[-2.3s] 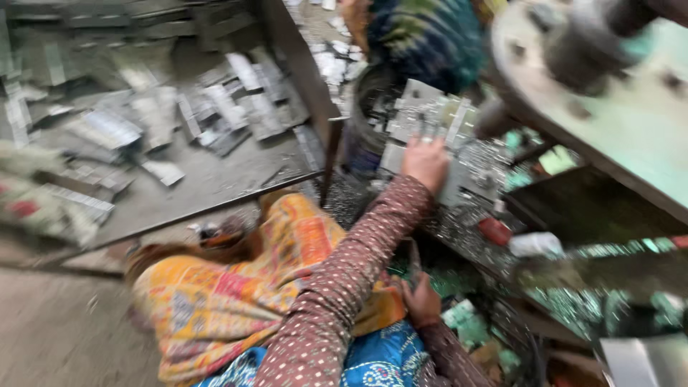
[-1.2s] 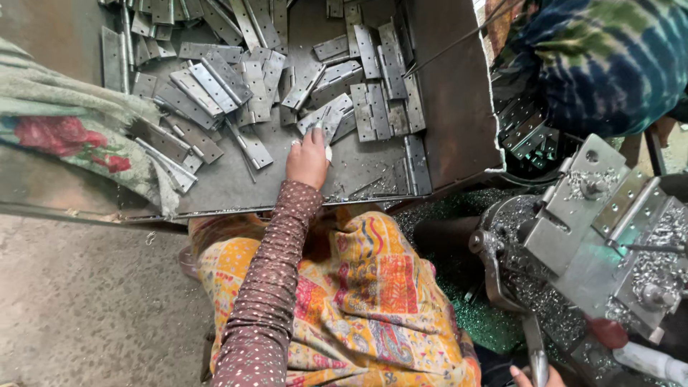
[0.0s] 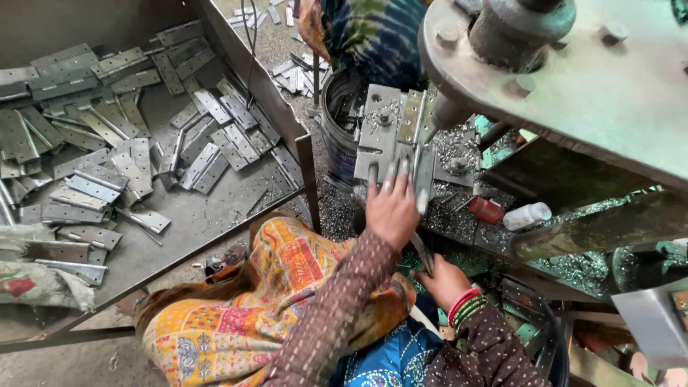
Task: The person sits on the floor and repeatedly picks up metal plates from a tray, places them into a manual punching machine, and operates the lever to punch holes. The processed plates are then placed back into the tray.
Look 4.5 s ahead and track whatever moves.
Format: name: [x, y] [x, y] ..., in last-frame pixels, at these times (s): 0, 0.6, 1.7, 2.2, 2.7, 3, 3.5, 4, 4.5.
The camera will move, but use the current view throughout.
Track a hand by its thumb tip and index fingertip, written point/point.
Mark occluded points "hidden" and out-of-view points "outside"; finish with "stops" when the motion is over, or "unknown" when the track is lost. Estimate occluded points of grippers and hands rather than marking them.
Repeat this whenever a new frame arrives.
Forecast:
metal machine lever: [424, 254] [420, 251] [412, 258] [411, 261] [422, 249] [423, 253] [421, 251] [415, 254] [419, 256]
steel hinge plate: [415, 172] [415, 163] [417, 126] [417, 117] [417, 184] [416, 164] [408, 167] [416, 160] [417, 148]
left hand: [408, 198]/[405, 177] [408, 184]/[403, 169] [414, 155]/[413, 147] [408, 146]/[407, 141] [407, 211]/[408, 193] [431, 179]/[430, 174] [407, 192]/[398, 175] [405, 181]/[403, 164] [407, 174]/[404, 164]
right hand: [413, 272]/[432, 268] [412, 274]/[431, 272] [404, 278]/[419, 270] [404, 282]/[418, 274] [413, 276]/[432, 273] [411, 275]/[427, 275] [413, 275]/[430, 273] [409, 276]/[425, 265] [414, 278]/[430, 268]

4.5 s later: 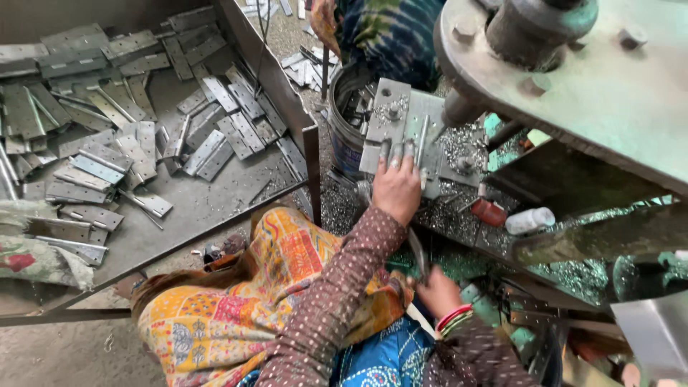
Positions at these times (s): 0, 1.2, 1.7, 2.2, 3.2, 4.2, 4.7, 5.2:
metal machine lever: [418, 253] [416, 243] [425, 236] [428, 238] [424, 240] [421, 240] stops
steel hinge plate: [423, 143] [430, 101] [421, 105] [421, 105] [421, 105] hidden hidden hidden
steel hinge plate: [241, 135] [241, 135] [241, 135] [233, 137] [419, 154] [423, 125] [419, 104] [418, 150]
left hand: [411, 169]/[409, 159] [419, 145]/[415, 145] [235, 142]/[217, 136] [222, 158]/[214, 149] [411, 179]/[408, 167] [413, 160]/[409, 154] [412, 142]/[406, 142] [413, 180]/[412, 167]
right hand: [413, 274]/[429, 265] [410, 268]/[422, 263] [425, 263]/[438, 260] [423, 265]/[437, 263] [416, 260]/[431, 260] [416, 269]/[434, 264] [406, 266]/[424, 264] [412, 267]/[432, 264]

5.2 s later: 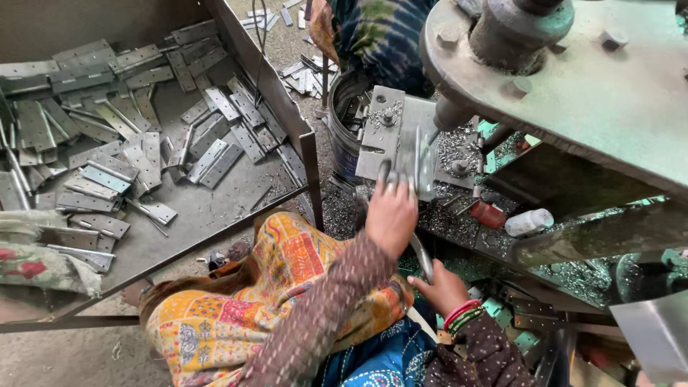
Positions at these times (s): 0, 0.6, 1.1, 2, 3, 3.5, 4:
metal machine lever: [420, 254] [421, 250] [417, 250] [421, 251] [430, 250] [446, 246] [428, 245]
steel hinge plate: [417, 161] [410, 165] [416, 160] [422, 134] [417, 111] stops
steel hinge plate: [220, 167] [220, 167] [220, 167] [220, 167] [220, 167] [223, 151] [237, 156]
left hand: [412, 191]/[410, 179] [408, 176]/[410, 159] [412, 187]/[408, 171] [414, 169]/[412, 160] [310, 148]/[297, 135] [217, 165]/[216, 157] [220, 159]/[194, 149]
right hand: [414, 278]/[435, 275] [411, 277]/[430, 272] [408, 278]/[424, 273] [414, 282]/[433, 276] [426, 285]/[443, 282] [437, 280]/[452, 275] [422, 273]/[437, 265]

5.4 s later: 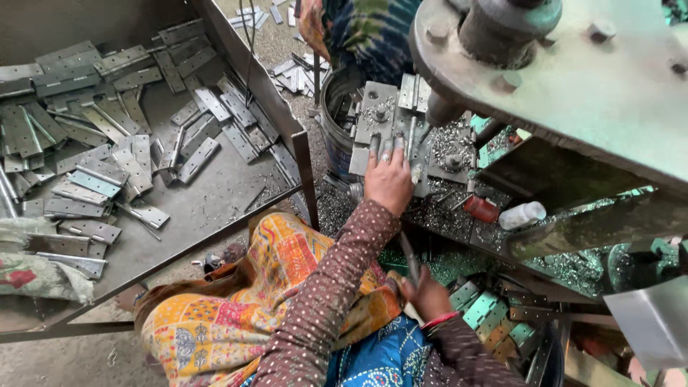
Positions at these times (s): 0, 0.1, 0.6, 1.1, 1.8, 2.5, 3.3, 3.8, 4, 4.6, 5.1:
metal machine lever: [410, 256] [405, 261] [406, 260] [410, 257] [416, 254] [416, 251] [408, 259] [414, 262] [418, 256] [429, 242] [443, 242]
steel hinge plate: [410, 143] [409, 145] [416, 132] [420, 112] [428, 175] [412, 163] [410, 144] [416, 137] [417, 119] stops
left hand: [403, 169]/[399, 161] [403, 174]/[400, 163] [409, 162]/[408, 157] [407, 143]/[407, 143] [419, 182]/[416, 178] [408, 195]/[404, 175] [404, 173]/[401, 162] [407, 170]/[406, 160] [407, 154]/[405, 152] [250, 153]/[236, 142] [203, 167]/[202, 156]
right hand: [405, 277]/[420, 270] [398, 282]/[413, 275] [399, 279]/[414, 271] [399, 280]/[413, 273] [406, 277]/[421, 276] [408, 276]/[425, 270] [400, 285]/[419, 274] [405, 284]/[421, 276] [409, 283]/[427, 279] [426, 275]/[441, 272] [431, 268]/[444, 264]

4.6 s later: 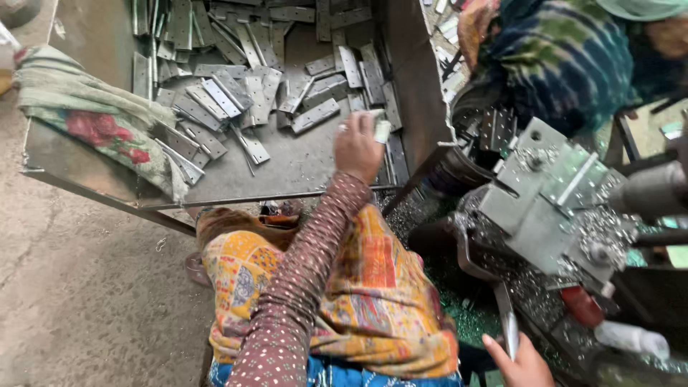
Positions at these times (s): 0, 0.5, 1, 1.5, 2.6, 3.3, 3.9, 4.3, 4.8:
metal machine lever: [505, 309] [516, 314] [502, 312] [500, 318] [474, 313] [478, 312] [497, 309] [495, 313] [490, 312]
steel hinge plate: [315, 115] [326, 117] [398, 139] [547, 246] [550, 210] [569, 178] [544, 243] [510, 213] [538, 231]
left hand: [377, 138]/[369, 121] [317, 126]/[320, 115] [382, 162]/[384, 147] [545, 284]/[539, 245] [535, 234]/[536, 221] [550, 208]/[550, 199] [518, 269]/[533, 253] [574, 254]/[572, 232] [529, 261]/[536, 234]
right hand: [487, 341]/[503, 345] [491, 333]/[504, 334] [485, 332]/[500, 335] [479, 334]/[496, 344] [455, 333]/[480, 332] [462, 331]/[476, 332] [473, 331]/[493, 335] [471, 334]/[489, 341] [470, 333]/[486, 338]

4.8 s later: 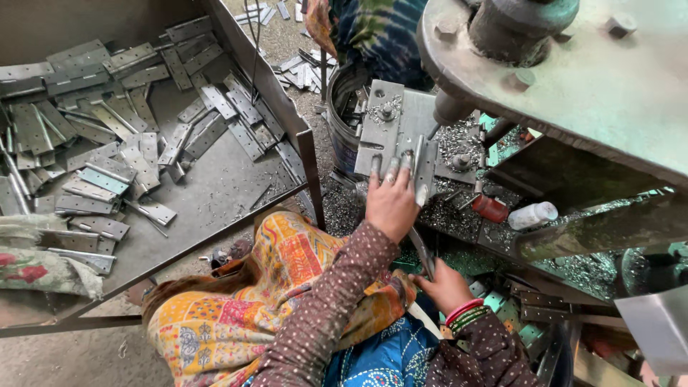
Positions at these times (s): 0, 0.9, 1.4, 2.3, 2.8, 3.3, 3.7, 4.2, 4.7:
metal machine lever: [421, 250] [419, 251] [422, 250] [422, 253] [444, 246] [448, 241] [441, 244] [425, 240] [421, 247]
steel hinge plate: [417, 166] [418, 155] [418, 138] [432, 109] [419, 111] stops
steel hinge plate: [203, 130] [203, 130] [203, 130] [203, 130] [195, 124] [217, 167] [218, 170] [232, 194] [413, 159]
left hand: [410, 194]/[407, 169] [407, 177]/[406, 162] [412, 165]/[408, 158] [416, 153]/[415, 150] [213, 134]/[206, 118] [227, 181]/[227, 178] [225, 168]/[226, 158] [225, 199]/[235, 184] [415, 193]/[420, 171]
right hand: [412, 276]/[429, 274] [414, 277]/[432, 272] [415, 276]/[437, 273] [410, 278]/[421, 268] [428, 265]/[442, 264] [435, 268]/[449, 267] [433, 272]/[445, 269] [419, 263]/[436, 262] [414, 269]/[431, 267]

